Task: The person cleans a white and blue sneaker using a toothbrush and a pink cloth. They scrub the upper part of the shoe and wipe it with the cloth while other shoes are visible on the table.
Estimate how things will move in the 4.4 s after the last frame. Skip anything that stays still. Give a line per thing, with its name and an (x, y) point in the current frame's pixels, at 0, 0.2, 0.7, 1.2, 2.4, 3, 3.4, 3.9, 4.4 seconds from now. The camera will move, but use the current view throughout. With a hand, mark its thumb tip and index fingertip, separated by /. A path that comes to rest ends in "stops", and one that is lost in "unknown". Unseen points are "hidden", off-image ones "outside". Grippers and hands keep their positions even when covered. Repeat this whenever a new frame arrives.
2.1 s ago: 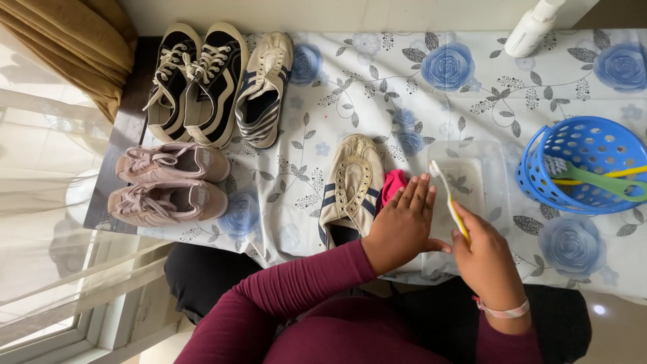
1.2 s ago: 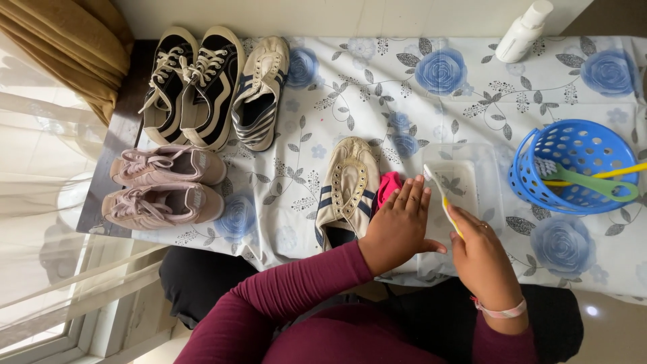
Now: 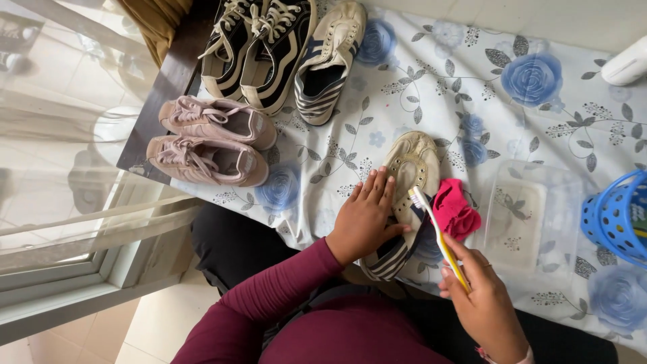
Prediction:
yellow and white toothbrush: (439, 237) (423, 241) (423, 243) (443, 228) (427, 236) (427, 232) (427, 231) (430, 236) (435, 235)
right hand: (446, 273)/(444, 233) (435, 274)/(429, 240) (438, 274)/(425, 243) (442, 259)/(447, 228) (449, 267)/(428, 238) (460, 264)/(429, 233) (460, 265)/(427, 234) (465, 271)/(429, 240) (472, 270)/(436, 237)

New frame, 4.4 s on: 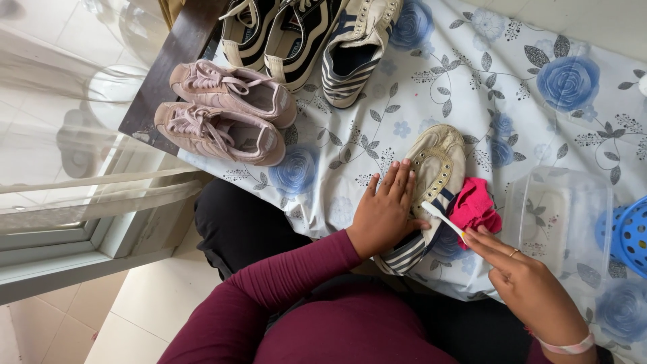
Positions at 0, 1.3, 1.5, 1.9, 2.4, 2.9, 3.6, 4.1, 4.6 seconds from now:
yellow and white toothbrush: (461, 234) (450, 225) (451, 225) (457, 220) (462, 228) (457, 224) (457, 227) (461, 221) (465, 222)
right hand: (496, 273)/(463, 237) (485, 265)/(453, 228) (486, 264)/(454, 229) (494, 258)/(461, 220) (501, 267)/(467, 229) (487, 265)/(460, 227) (495, 267)/(458, 228) (494, 261)/(462, 223) (511, 258)/(466, 224)

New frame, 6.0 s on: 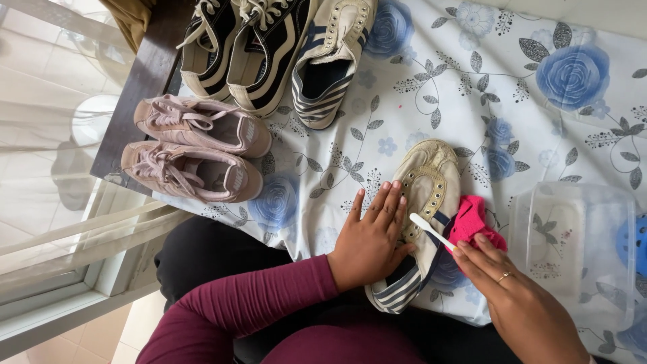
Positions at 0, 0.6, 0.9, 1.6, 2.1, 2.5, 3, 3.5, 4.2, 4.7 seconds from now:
yellow and white toothbrush: (452, 248) (469, 237) (459, 241) (448, 239) (456, 230) (456, 229) (453, 234) (463, 232) (453, 238) (444, 239)
left hand: (415, 246)/(405, 198) (414, 248)/(420, 225) (417, 257)/(427, 248) (413, 260)/(433, 245) (413, 256)/(431, 245) (414, 248)/(411, 230) (415, 244)/(401, 232) (415, 243)/(402, 222) (415, 247)/(416, 224) (415, 251)/(411, 226)
right hand: (493, 291)/(455, 251) (494, 282)/(475, 243) (491, 285)/(463, 246) (474, 285)/(449, 244) (486, 278)/(457, 237) (480, 273)/(458, 233) (485, 282)/(455, 239) (492, 286)/(466, 234) (479, 278)/(454, 241) (469, 280)/(442, 243)

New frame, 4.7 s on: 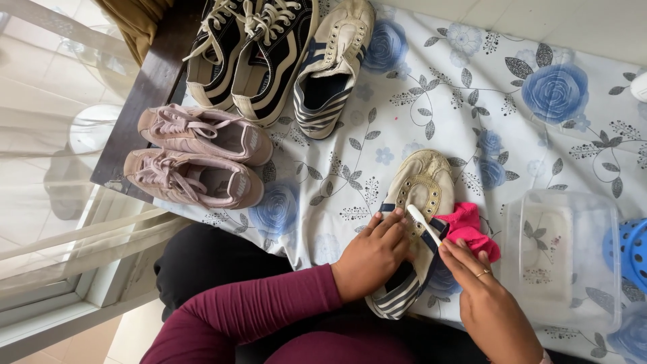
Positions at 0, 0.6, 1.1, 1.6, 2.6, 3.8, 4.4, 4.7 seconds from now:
yellow and white toothbrush: (441, 245) (444, 254) (447, 250) (457, 262) (455, 265) (579, 274) (554, 273) (555, 267)
left hand: (413, 257)/(409, 232) (414, 257)/(407, 232) (414, 257)/(405, 237) (413, 259)/(407, 229) (412, 259)/(410, 226) (533, 290)/(530, 299) (510, 316)/(532, 267) (522, 322)/(524, 247)
right hand: (466, 284)/(439, 248) (485, 302)/(445, 260) (482, 293)/(449, 254) (502, 308)/(462, 263) (502, 309)/(456, 267) (601, 329)/(581, 275) (581, 328)/(555, 276) (581, 324)/(558, 271)

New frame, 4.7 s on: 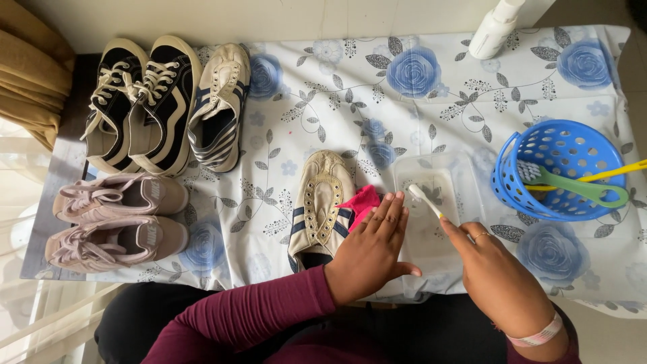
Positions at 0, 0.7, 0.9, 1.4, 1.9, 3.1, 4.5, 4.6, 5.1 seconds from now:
yellow and white toothbrush: (442, 217) (431, 216) (431, 216) (429, 219) (429, 214) (365, 254) (363, 250) (364, 247) (355, 250)
left hand: (422, 274)/(405, 208) (421, 273)/(407, 208) (422, 273)/(407, 207) (423, 274)/(407, 208) (422, 276)/(407, 209) (324, 256)/(313, 210) (315, 265)/(311, 232) stops
right hand: (475, 259)/(443, 220) (458, 262)/(432, 220) (460, 261)/(433, 217) (454, 264)/(431, 222) (453, 262)/(430, 218) (391, 289)/(365, 253) (391, 278)/(364, 257) (390, 276)/(366, 253) (381, 277)/(355, 255)

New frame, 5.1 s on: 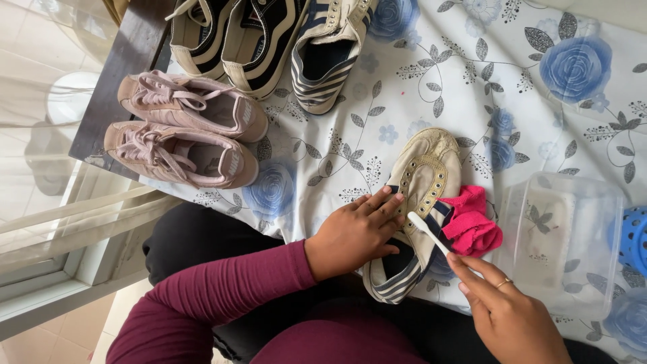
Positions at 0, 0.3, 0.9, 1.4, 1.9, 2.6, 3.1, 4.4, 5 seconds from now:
yellow and white toothbrush: (448, 254) (453, 259) (459, 245) (448, 250) (456, 254) (455, 252) (458, 236) (457, 239) (457, 232)
right hand: (471, 293)/(449, 261) (487, 299)/(458, 267) (525, 279)/(462, 248) (502, 283)/(450, 254) (508, 287)/(459, 257) (505, 286)/(458, 255) (498, 268)/(457, 236) (507, 274)/(459, 241) (517, 268)/(458, 235)

